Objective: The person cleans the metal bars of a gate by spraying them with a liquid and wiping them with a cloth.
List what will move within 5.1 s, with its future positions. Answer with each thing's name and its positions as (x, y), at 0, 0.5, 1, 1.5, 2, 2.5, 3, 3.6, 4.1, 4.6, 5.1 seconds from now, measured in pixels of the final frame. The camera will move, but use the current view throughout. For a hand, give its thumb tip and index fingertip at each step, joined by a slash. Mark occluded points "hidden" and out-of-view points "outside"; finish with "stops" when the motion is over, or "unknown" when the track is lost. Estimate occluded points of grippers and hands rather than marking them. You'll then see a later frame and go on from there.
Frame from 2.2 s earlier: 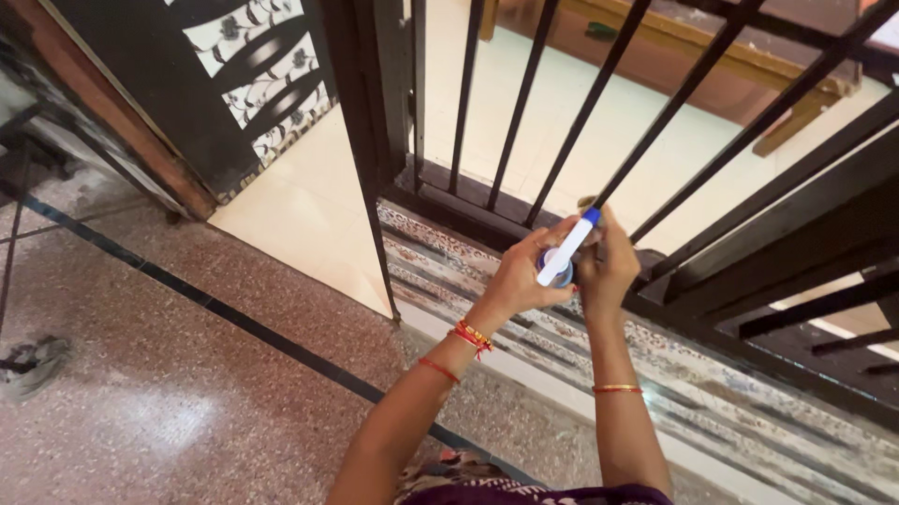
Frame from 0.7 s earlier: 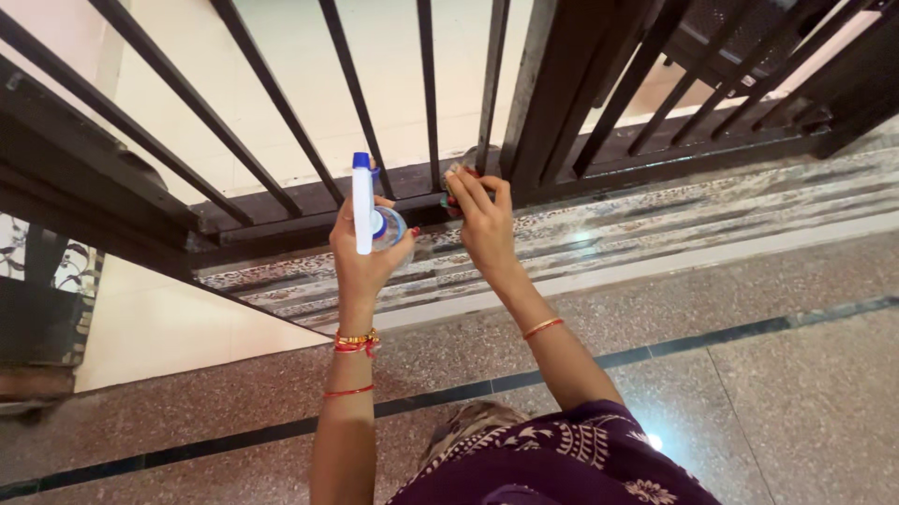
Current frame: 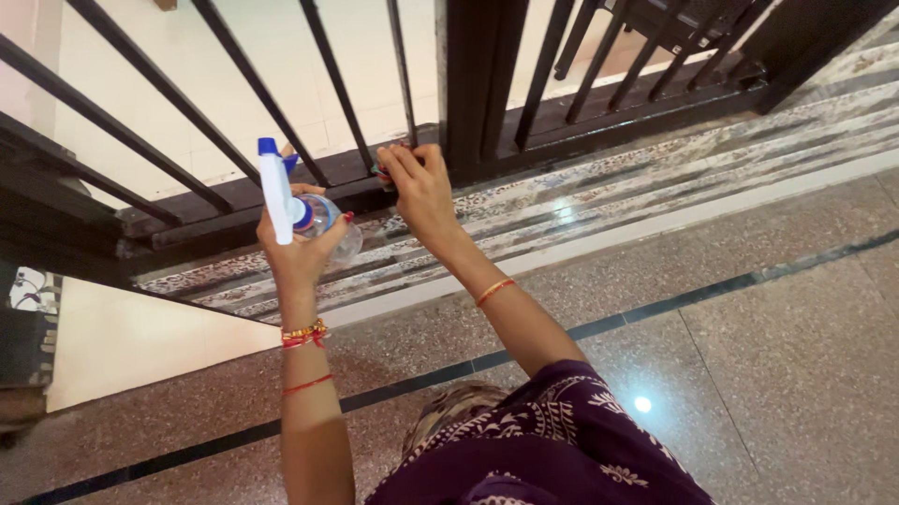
clear spray bottle with white and blue nozzle: (303, 213) (340, 220) (388, 204) (412, 183) (416, 175) (413, 174) (416, 177) (410, 175) stops
small multicolored cloth: (386, 166) (391, 167) (491, 199) (505, 111) (496, 169) outside (541, 101) (556, 59) (545, 58) (545, 88) (548, 41)
left hand: (341, 216)/(312, 192) (376, 221)/(343, 196) (424, 208)/(403, 182) (446, 190)/(422, 160) (448, 185)/(424, 160) (445, 186)/(422, 161) (448, 187)/(427, 163) (441, 185)/(420, 161) stops
right hand: (400, 178)/(382, 148) (405, 176)/(385, 150) (492, 203)/(491, 178) (518, 131)/(516, 78) (509, 174)/(505, 146) (611, 10)/outside (545, 108)/(553, 103) (554, 55)/(563, 46) (544, 65)/(553, 31) (531, 89)/(549, 61) (542, 44)/(546, 12)

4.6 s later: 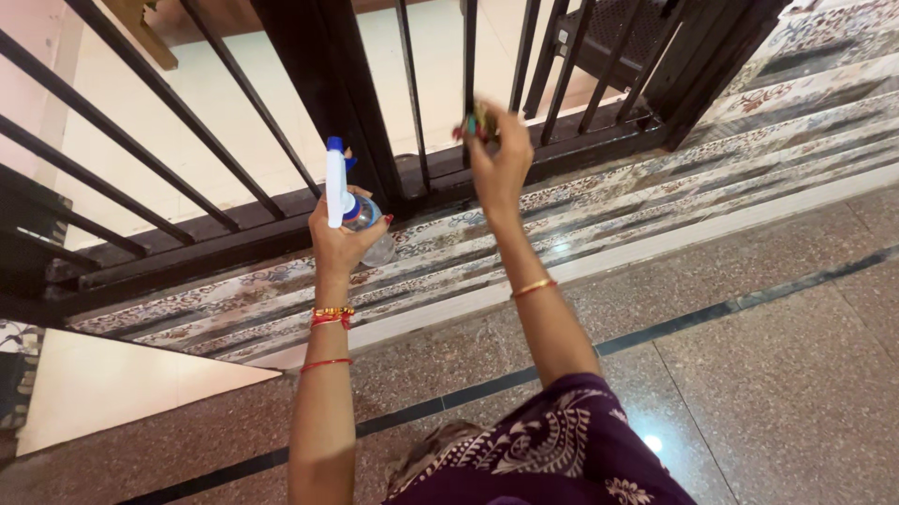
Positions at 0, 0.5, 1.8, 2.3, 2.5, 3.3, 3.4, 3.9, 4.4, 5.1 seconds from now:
clear spray bottle with white and blue nozzle: (353, 208) (351, 204) (347, 208) (338, 204) (336, 206) (331, 211) (329, 213) (330, 207) stops
small multicolored cloth: (478, 125) (469, 84) (468, 134) (465, 147) (468, 158) (461, 58) (461, 87) (467, 117) (427, 12) (452, 151)
left hand: (383, 217)/(362, 195) (383, 218)/(364, 195) (381, 216)/(356, 191) (378, 211)/(350, 185) (377, 215)/(343, 184) (371, 222)/(332, 181) (370, 220)/(340, 193) (369, 215)/(335, 187) stops
right hand: (466, 126)/(478, 101) (465, 87)/(464, 60) (467, 144)/(473, 113) (467, 167)/(468, 136) (470, 173)/(473, 147) (462, 79)/(472, 42) (458, 98)/(466, 61) (458, 126)/(467, 97) (437, 9)/outside (448, 169)/(437, 146)

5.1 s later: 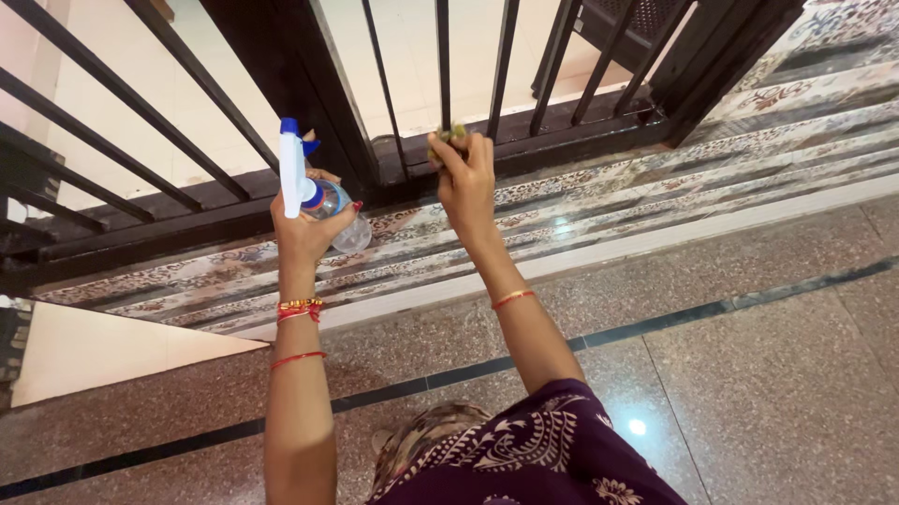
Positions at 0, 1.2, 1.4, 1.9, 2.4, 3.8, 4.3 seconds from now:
clear spray bottle with white and blue nozzle: (313, 194) (313, 193) (315, 193) (318, 191) (324, 194) (326, 199) (330, 219)
small multicolored cloth: (448, 143) (598, 137) (552, 145) (436, 173) (525, 156) (427, 211) (408, 128)
left hand: (350, 204)/(322, 175) (353, 202)/(324, 174) (353, 203)/(327, 175) (356, 203)/(328, 173) (360, 206)/(336, 181) (364, 210)/(338, 186) (364, 226)/(320, 179)
right hand: (443, 161)/(432, 137) (588, 141)/(607, 126) (556, 158)/(555, 136) (447, 181)/(433, 158) (543, 169)/(527, 142) (426, 224)/(425, 199) (411, 138)/(408, 117)

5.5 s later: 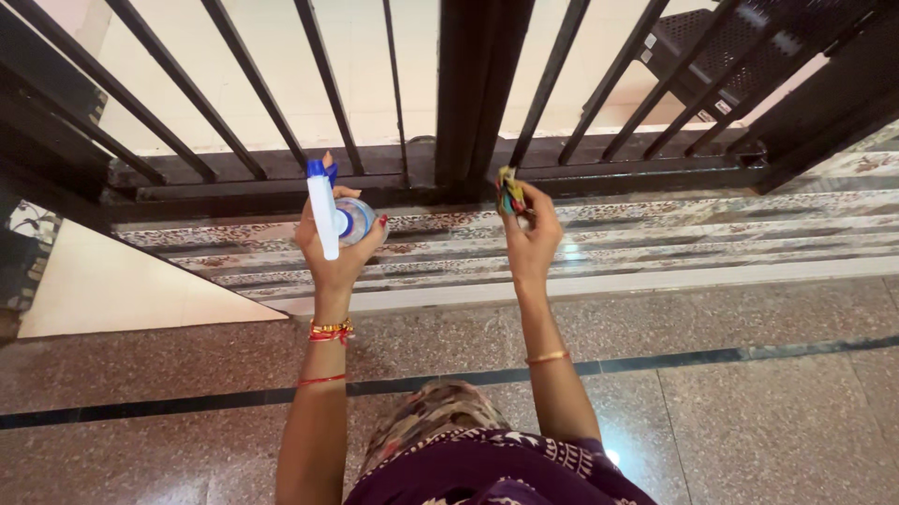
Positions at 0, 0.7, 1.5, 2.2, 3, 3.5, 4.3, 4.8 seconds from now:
small multicolored cloth: (510, 194) (488, 182) (492, 196) (473, 196) (405, 182) (407, 192) (410, 206) (420, 197)
left hand: (379, 218)/(340, 172) (375, 216)/(347, 181) (369, 214)/(324, 152) (372, 216)/(323, 154) (374, 216)/(329, 153) (374, 221)/(336, 158) (374, 219)/(328, 152) (366, 220)/(323, 151)
right hand: (507, 206)/(517, 182) (496, 187)/(491, 168) (486, 202)/(494, 188) (472, 207)/(476, 187) (404, 207)/(408, 167) (419, 207)/(418, 164) (425, 220)/(411, 199) (428, 219)/(421, 196)

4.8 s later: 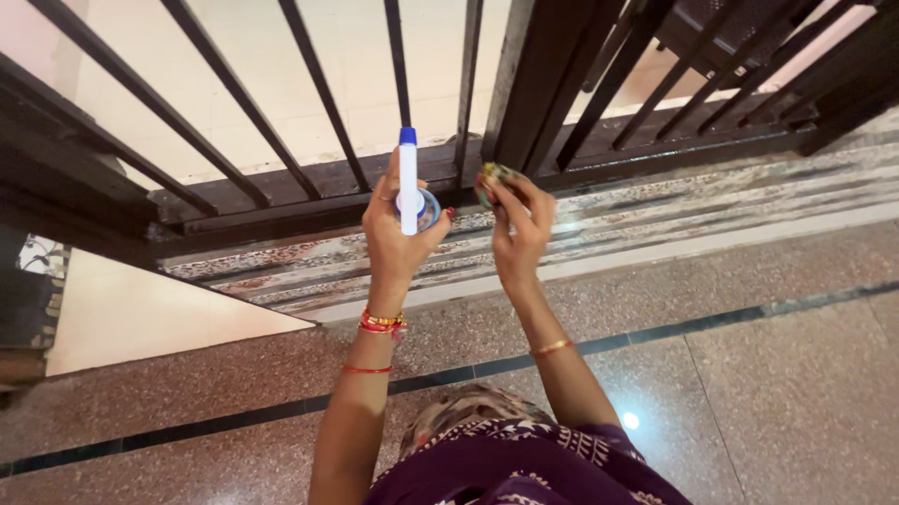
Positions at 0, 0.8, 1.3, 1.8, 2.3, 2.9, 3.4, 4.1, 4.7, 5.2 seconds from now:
clear spray bottle with white and blue nozzle: (414, 201) (413, 204) (413, 204) (412, 207) (410, 192) (409, 188) (408, 185) (404, 175) (400, 180) (422, 182)
small multicolored cloth: (492, 184) (545, 186) (493, 206) (515, 112) (470, 132) (489, 119) outside (640, 3) (612, 45) (583, 115)
left hand: (444, 212)/(400, 147) (438, 215)/(401, 151) (441, 214)/(403, 152) (440, 229)/(427, 176) (438, 220)/(430, 179) (438, 218)/(430, 177) (440, 215)/(429, 171) (435, 203)/(419, 158) (435, 201)/(406, 150) (467, 209)/(424, 127)
right hand: (499, 205)/(495, 183) (534, 192)/(544, 182) (486, 214)/(498, 207) (508, 125)/(523, 102) (482, 157)/(476, 132) (494, 127)/(498, 110) outside (654, 32)/outside (618, 67)/(618, 37) (587, 136)/(583, 113)

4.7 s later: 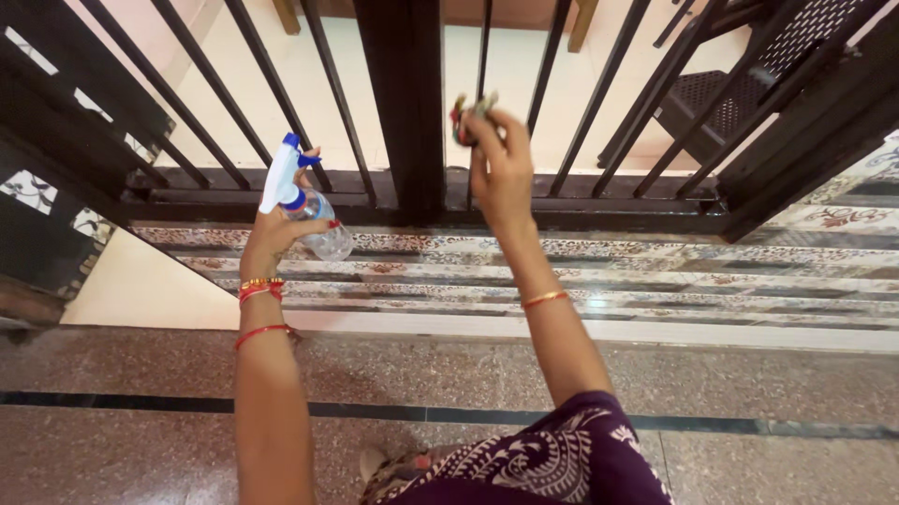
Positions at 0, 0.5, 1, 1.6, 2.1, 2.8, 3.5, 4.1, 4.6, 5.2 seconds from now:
clear spray bottle with white and blue nozzle: (301, 203) (309, 207) (312, 210) (323, 201) (317, 198) (316, 199) (320, 199) (319, 199) (318, 205) (306, 229)
small multicolored cloth: (472, 121) (473, 177) (476, 174) (466, 157) (360, 69) (381, 183) (381, 175) (380, 168) (381, 204) (379, 200)
left hand: (330, 227)/(313, 180) (348, 238)/(324, 163) (351, 237)/(319, 176) (352, 225)/(324, 180) (344, 230)/(328, 174) (337, 234)/(330, 179) (342, 232)/(336, 183) (343, 232)/(334, 184) (344, 231)/(326, 188) (344, 240)/(315, 202)
right hand: (483, 140)/(471, 115) (479, 196)/(470, 175) (479, 194)/(471, 171) (467, 167)/(461, 144) (372, 97)/(346, 64) (389, 199)/(372, 181) (373, 76)/(352, 56) (386, 187)/(368, 164) (384, 219)/(377, 193) (377, 213)/(377, 188)

